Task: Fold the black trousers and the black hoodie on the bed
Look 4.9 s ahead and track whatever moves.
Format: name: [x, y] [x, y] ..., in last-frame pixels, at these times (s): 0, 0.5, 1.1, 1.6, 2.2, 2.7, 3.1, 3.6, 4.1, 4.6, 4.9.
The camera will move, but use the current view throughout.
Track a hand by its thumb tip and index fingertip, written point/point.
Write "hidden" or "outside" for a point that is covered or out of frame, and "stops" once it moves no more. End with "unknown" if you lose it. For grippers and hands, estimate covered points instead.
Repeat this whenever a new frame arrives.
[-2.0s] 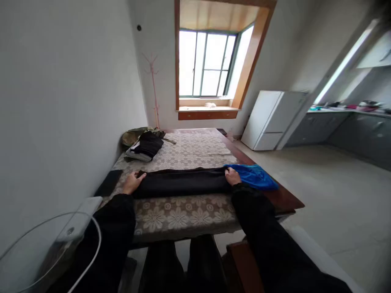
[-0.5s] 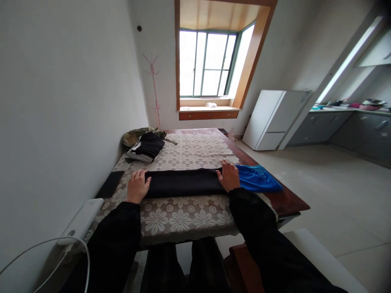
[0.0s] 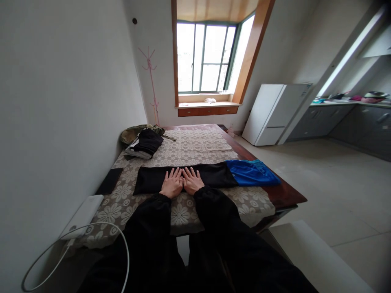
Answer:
left hand: [181, 181]/[182, 171] [181, 180]/[181, 173] [181, 178]/[180, 170] [166, 175]/[164, 168] [156, 174]/[152, 169] [155, 174]/[152, 169] [155, 173]/[152, 168] [157, 175]/[156, 171] stops
right hand: [183, 180]/[182, 171] [183, 176]/[182, 169] [184, 176]/[184, 168] [202, 172]/[204, 164] [209, 171]/[213, 165] stops

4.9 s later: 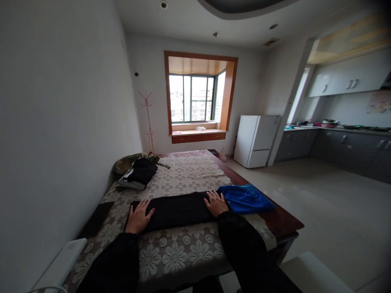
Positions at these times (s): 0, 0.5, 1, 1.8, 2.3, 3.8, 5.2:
left hand: [152, 209]/[151, 201] [141, 208]/[131, 206] [139, 208]/[130, 208] [138, 209]/[131, 206] [138, 208]/[132, 204] [135, 207]/[129, 203] [138, 206]/[131, 197]
right hand: [205, 199]/[207, 192] [207, 198]/[206, 192] [204, 200]/[206, 199] [204, 199]/[207, 189] [205, 198]/[208, 190] [206, 199]/[207, 189] [209, 201]/[208, 203]

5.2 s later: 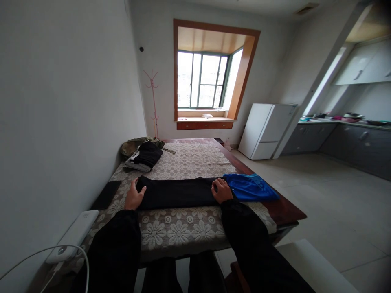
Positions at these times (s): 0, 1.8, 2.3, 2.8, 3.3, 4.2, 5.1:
black trousers: [180, 193] [179, 196] [175, 196] [166, 189] [179, 187] [183, 189] [180, 192]
left hand: [144, 186]/[138, 178] [138, 181]/[145, 183] [157, 190]/[158, 179] [144, 179]/[152, 176] [149, 182]/[153, 175] [166, 204]/[173, 194] [162, 192]/[159, 187]
right hand: [213, 187]/[212, 188] [172, 183]/[173, 183] [152, 181]/[158, 179] [153, 169]/[155, 165] [184, 167]/[187, 164] [200, 187]/[200, 174] [188, 192]/[186, 183]

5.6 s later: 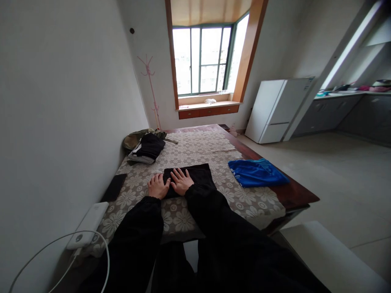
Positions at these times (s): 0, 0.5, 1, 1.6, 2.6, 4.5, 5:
black trousers: [189, 179] [186, 182] [185, 182] [185, 181] [183, 182] hidden [255, 163]
left hand: [169, 180]/[165, 176] [169, 180]/[163, 175] [169, 179]/[166, 176] [173, 177]/[173, 174] [167, 178]/[163, 170] [173, 183]/[175, 181] [173, 183]/[175, 181]
right hand: [170, 184]/[171, 174] [178, 183]/[179, 171] [191, 177]/[191, 168] [201, 174]/[201, 163] [196, 177]/[197, 172] unknown

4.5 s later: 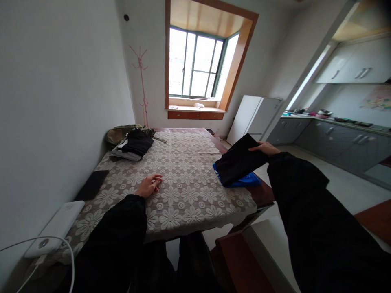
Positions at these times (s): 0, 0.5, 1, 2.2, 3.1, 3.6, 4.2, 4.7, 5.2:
black trousers: hidden [237, 165] [237, 173] [243, 173] stops
black hoodie with red print: [137, 143] [137, 143] [137, 143] [137, 143] [138, 146] [173, 180] [173, 184] [171, 206] [172, 204]
left hand: [160, 181]/[163, 179] [161, 181]/[163, 179] [161, 181]/[163, 179] [160, 181]/[163, 179] [141, 169]/[144, 169] [150, 170]/[148, 171] [135, 181]/[127, 196] [121, 227]/[126, 216] [132, 202]/[133, 203]

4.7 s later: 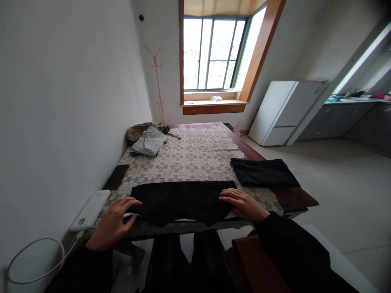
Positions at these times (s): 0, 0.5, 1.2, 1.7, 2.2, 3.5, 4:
black hoodie with red print: [183, 201] [184, 200] [182, 190] [181, 195] [185, 219] [186, 197] [186, 192]
left hand: [138, 215]/[142, 206] [147, 195]/[148, 195] [147, 173]/[145, 173] [118, 198]/[119, 202] outside/[137, 285] [155, 153]/[155, 153] [157, 150]/[155, 150]
right hand: [236, 208]/[218, 200] [221, 188]/[215, 189] [208, 167]/[207, 165] [227, 201]/[223, 201] outside [213, 151]/[213, 151] [212, 149]/[212, 150]

